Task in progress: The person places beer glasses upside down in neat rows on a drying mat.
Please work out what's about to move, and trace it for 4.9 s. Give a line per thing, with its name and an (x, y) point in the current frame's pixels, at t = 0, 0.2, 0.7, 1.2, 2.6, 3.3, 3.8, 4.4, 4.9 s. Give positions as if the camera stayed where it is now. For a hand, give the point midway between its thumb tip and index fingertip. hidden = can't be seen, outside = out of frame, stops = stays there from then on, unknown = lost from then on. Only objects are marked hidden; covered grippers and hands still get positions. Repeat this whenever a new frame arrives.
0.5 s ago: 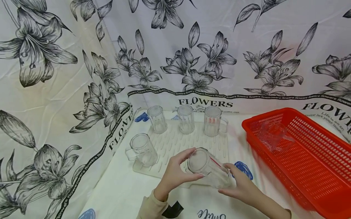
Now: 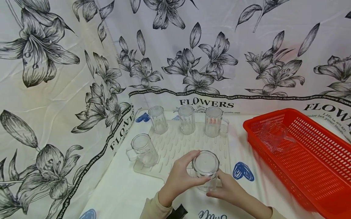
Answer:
clear beer glass with handle: (207, 170) (205, 170) (190, 157) (179, 153) stops
left hand: (202, 165) (200, 164) (184, 150) (173, 145) stops
right hand: (202, 180) (204, 184) (216, 180) (220, 182) (214, 191) (252, 128) (268, 122) (273, 130) (273, 131)

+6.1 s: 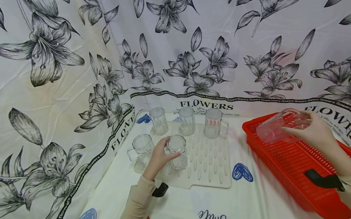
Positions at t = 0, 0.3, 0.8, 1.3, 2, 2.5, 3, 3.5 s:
clear beer glass with handle: (280, 127) (276, 128) (259, 141) (247, 154) (238, 163) (231, 165) (226, 167) hidden
left hand: (171, 146) (171, 145) (171, 145) (169, 146) (212, 169) (210, 166) (210, 166) unknown
right hand: (291, 119) (292, 122) (279, 137) (263, 151) (254, 159) (249, 155) (239, 166) unknown

